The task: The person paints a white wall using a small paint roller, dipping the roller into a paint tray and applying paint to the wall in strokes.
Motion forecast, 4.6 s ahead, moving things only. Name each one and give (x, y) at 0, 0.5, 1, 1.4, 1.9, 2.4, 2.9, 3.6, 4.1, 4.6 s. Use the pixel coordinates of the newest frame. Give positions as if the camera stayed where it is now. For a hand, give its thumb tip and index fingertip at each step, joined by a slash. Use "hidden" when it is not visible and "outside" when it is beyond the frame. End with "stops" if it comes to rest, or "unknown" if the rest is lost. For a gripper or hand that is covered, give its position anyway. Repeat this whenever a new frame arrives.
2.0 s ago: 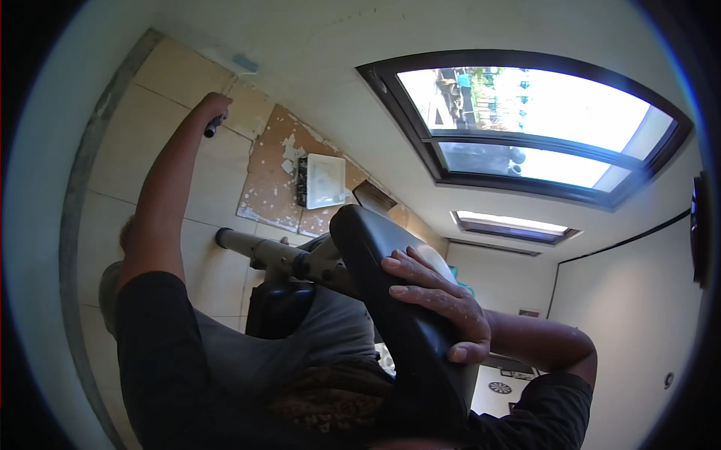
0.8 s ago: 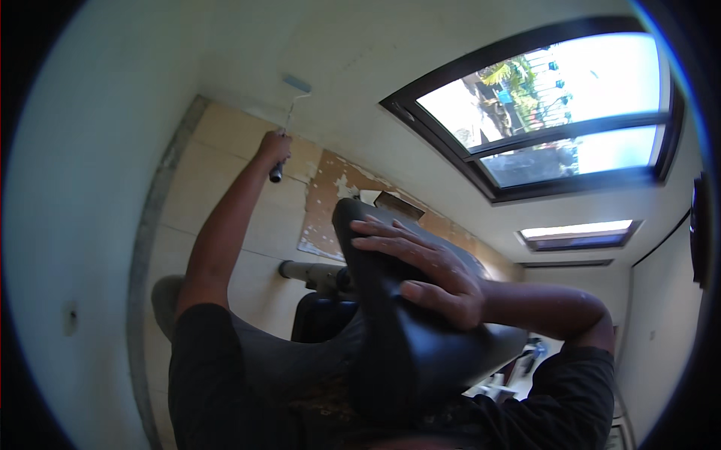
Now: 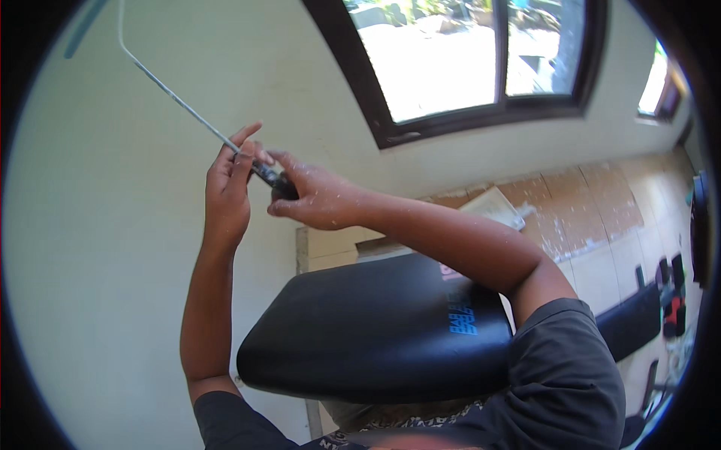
small blue paint roller with long handle: (175, 97) (517, 215) (502, 245) (489, 230) (477, 235) (469, 233) (459, 238) (471, 229) stops
left hand: (250, 143)/(254, 123) (411, 218)/(417, 203) (411, 214)/(421, 212) (416, 217)/(423, 215) (415, 218)/(420, 215) (414, 218)/(421, 220) stops
right hand: (279, 202)/(280, 154) (525, 278)/(526, 288) (503, 270)/(501, 280) (474, 240)/(477, 238) (466, 232)/(468, 233) (456, 232)/(456, 235) (436, 232)/(438, 234) (449, 227)/(451, 228) (444, 230)/(447, 231) (451, 234)/(458, 229)

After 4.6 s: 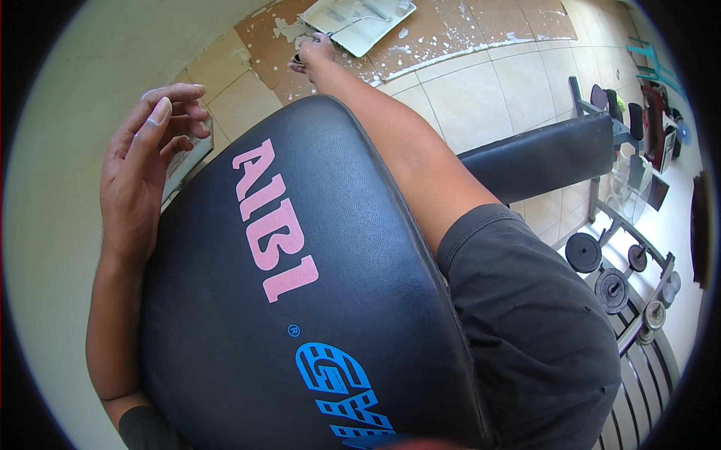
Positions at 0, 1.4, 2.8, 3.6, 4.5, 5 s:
small blue paint roller with long handle: (336, 32) (331, 16) (136, 99) (110, 114) (154, 94) (103, 114)
left hand: (160, 104)/(198, 94) (161, 102)/(186, 97) (130, 239)/(131, 228) (127, 245)/(125, 237) (130, 252)/(127, 244) (128, 257)/(124, 250)
right hand: (303, 45)/(313, 34) (328, 43)/(326, 43) (126, 82)/(128, 81) (90, 103)/(94, 102) (148, 77)/(153, 78) (76, 107)/(80, 104)

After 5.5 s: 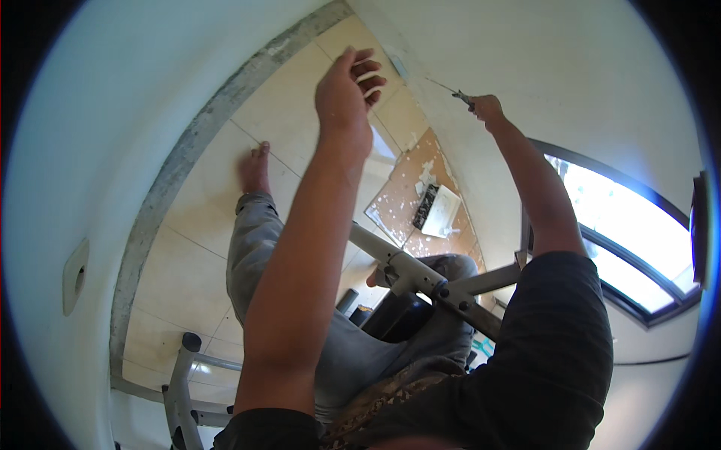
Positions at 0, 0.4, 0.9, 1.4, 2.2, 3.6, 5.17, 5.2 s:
small blue paint roller with long handle: (442, 85) (503, 94) (449, 72) (643, 145) hidden (675, 241) hidden hidden
left hand: (351, 51)/(373, 54) (350, 50)/(372, 51) (348, 53)/(368, 54) (331, 47)/(350, 48) (301, 43)/(313, 46) (327, 50)/(334, 57) (320, 57)/(324, 66) (320, 57)/(325, 66)
right hand: (471, 100)/(472, 108) (546, 119)/(546, 129) (487, 97)/(487, 98) (682, 201)/(674, 198) unknown

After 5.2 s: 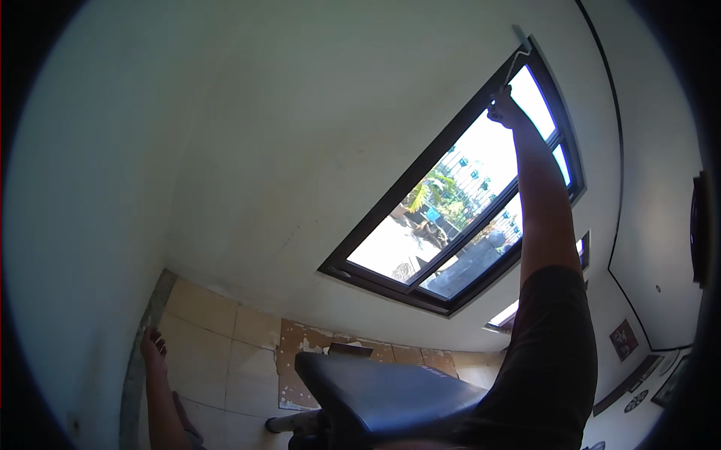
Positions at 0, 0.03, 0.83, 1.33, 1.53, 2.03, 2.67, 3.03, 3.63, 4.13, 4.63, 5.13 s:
small blue paint roller with long handle: (510, 71) (512, 68) (366, 237) (324, 270) (315, 277) (325, 265) (323, 300) (301, 300) (316, 218) (365, 169) (335, 168) (317, 186)
left hand: (146, 326)/(154, 329) (146, 326)/(154, 329) (147, 361)/(155, 366) (167, 372)/(170, 375) (177, 376)/(178, 379) (188, 394)/(187, 398) (195, 404)/(193, 408) (197, 406)/(194, 409) (325, 246)/(307, 247) (371, 164)/(361, 180) (340, 175)/(325, 179) (323, 191)/(306, 200)
right hand: (493, 93)/(488, 101) (489, 90)/(488, 97) (336, 301)/(348, 286) (305, 328)/(306, 321) (295, 332)/(295, 333) (307, 323)/(306, 323) (318, 354)/(316, 359) (324, 358)/(320, 362) (299, 285)/(297, 291) (311, 263)/(307, 253) (314, 323)/(313, 322) (315, 330)/(315, 328)

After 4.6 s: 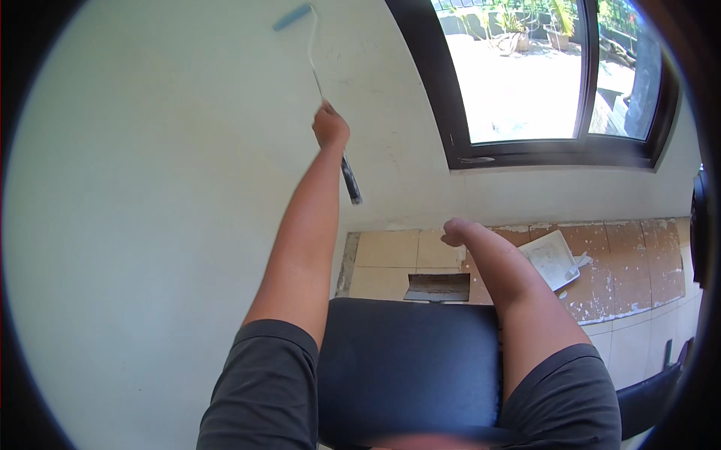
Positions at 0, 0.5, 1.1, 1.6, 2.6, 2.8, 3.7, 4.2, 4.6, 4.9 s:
small blue paint roller with long handle: (322, 99) (335, 120) (330, 144) (264, 51) (327, 79) (346, 108) (435, 160) (559, 271) (558, 271) (548, 281)
left hand: (327, 101)/(330, 111) (337, 121)/(344, 135) (330, 143)/(334, 155) (270, 56)/(279, 73) (330, 80)/(337, 97) (351, 115)/(358, 131) (415, 227)/(406, 231) (412, 238)/(404, 243) (404, 240)/(396, 245) (406, 239)/(398, 243)
right hand: (444, 240)/(450, 236) (451, 246)/(457, 241) (444, 248)/(446, 244) (445, 251)/(446, 249) (450, 249)/(454, 245) (452, 247)/(458, 243) (477, 229)/(482, 228) (599, 282)/(605, 281) (567, 287)/(567, 295) (548, 297)/(548, 302)

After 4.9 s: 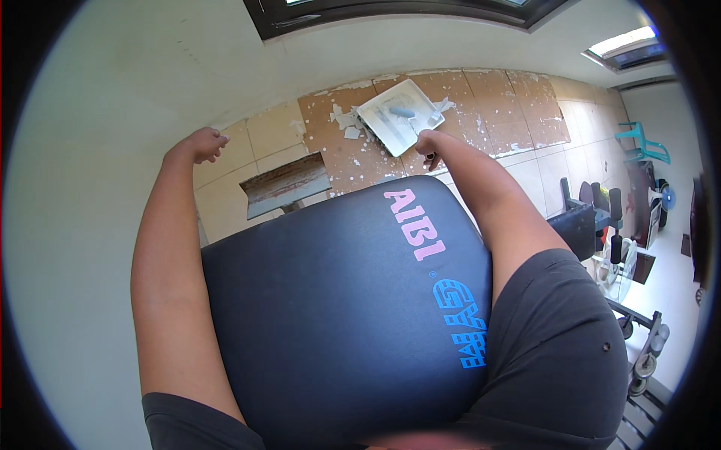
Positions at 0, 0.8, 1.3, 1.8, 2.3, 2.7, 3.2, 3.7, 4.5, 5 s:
small blue paint roller with long handle: (416, 132) (421, 127) (421, 125) (403, 123) (396, 127) (399, 118) (420, 115) (421, 115) (423, 116) (405, 117)
right hand: (421, 149)/(423, 154) (433, 130)/(431, 132) (422, 124)/(423, 126) (402, 122)/(400, 121) (393, 121)/(392, 121) (405, 106)/(402, 106) (429, 101)/(429, 102) (434, 106)/(430, 110) (439, 107)/(444, 112) (416, 137)/(416, 136)

